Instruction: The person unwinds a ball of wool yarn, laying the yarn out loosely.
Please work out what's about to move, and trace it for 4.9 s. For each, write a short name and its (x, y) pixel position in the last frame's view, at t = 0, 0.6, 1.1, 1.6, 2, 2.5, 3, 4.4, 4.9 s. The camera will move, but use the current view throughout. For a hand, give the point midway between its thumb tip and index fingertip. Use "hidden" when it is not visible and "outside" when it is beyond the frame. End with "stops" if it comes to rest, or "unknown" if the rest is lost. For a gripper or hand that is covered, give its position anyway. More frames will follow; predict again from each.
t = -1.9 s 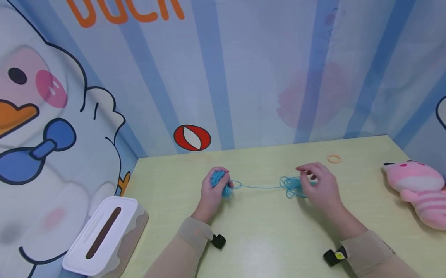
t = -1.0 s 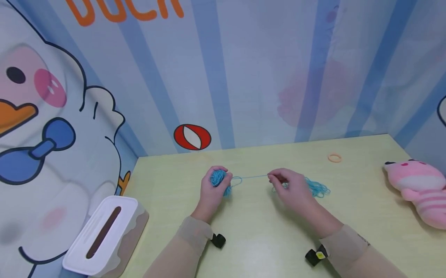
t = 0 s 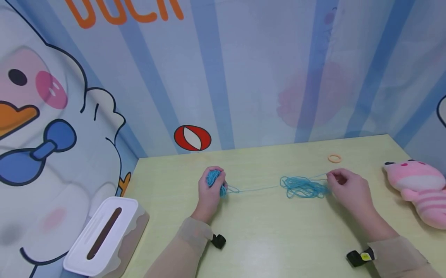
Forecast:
right hand: (319, 172) (300, 171) (242, 185) (262, 181) (285, 172) (312, 169) (313, 176) (272, 167) (305, 171)

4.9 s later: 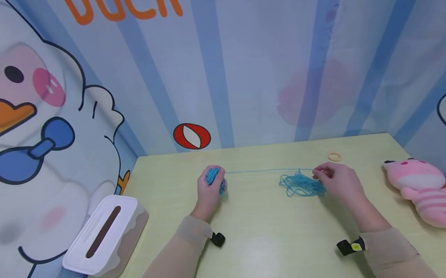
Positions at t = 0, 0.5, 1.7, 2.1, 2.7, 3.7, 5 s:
right hand: (305, 169) (305, 174) (243, 176) (274, 169) (311, 167) (276, 172) (285, 163)

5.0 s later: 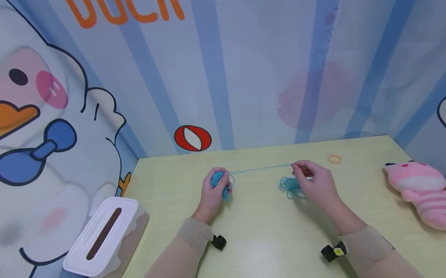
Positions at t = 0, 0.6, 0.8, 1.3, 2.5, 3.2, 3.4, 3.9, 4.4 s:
right hand: (285, 165) (315, 170) (317, 175) (312, 173) (254, 176) (251, 175) (264, 171) (299, 164) (309, 172)

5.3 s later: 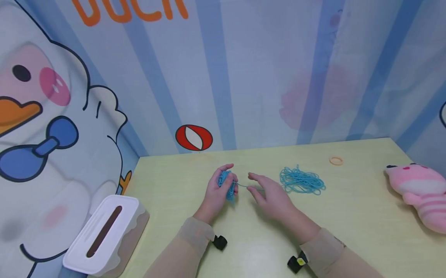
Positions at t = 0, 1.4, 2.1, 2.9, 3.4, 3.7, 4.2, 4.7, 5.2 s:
ball of turquoise yarn: (226, 183) (224, 180) (217, 178) (226, 180) (225, 181) (221, 180) stops
left hand: (232, 167) (231, 170) (222, 166) (232, 169) (235, 170) (231, 172) (229, 170) stops
right hand: (247, 177) (291, 166) (312, 171) (250, 172) (249, 176) (265, 171) (289, 165) (301, 167) (312, 164)

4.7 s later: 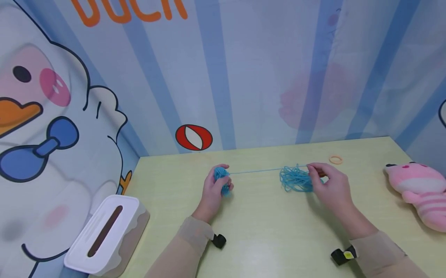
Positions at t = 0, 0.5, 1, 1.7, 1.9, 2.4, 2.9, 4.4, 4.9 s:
right hand: (301, 166) (312, 163) (313, 167) (302, 168) (271, 170) (245, 177) (267, 165) (274, 171) (238, 180)

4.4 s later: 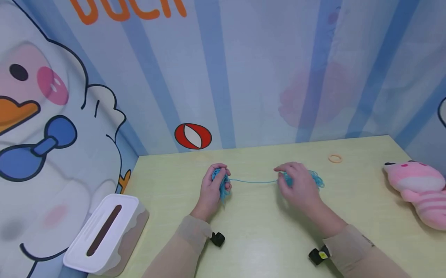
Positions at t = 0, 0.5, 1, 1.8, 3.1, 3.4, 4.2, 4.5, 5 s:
ball of turquoise yarn: (220, 181) (221, 181) (220, 179) (217, 180) (218, 180) (217, 179) (214, 178) stops
right hand: (273, 170) (237, 178) (258, 169) (302, 160) (234, 183) (242, 178) (293, 161) (306, 164) (310, 171)

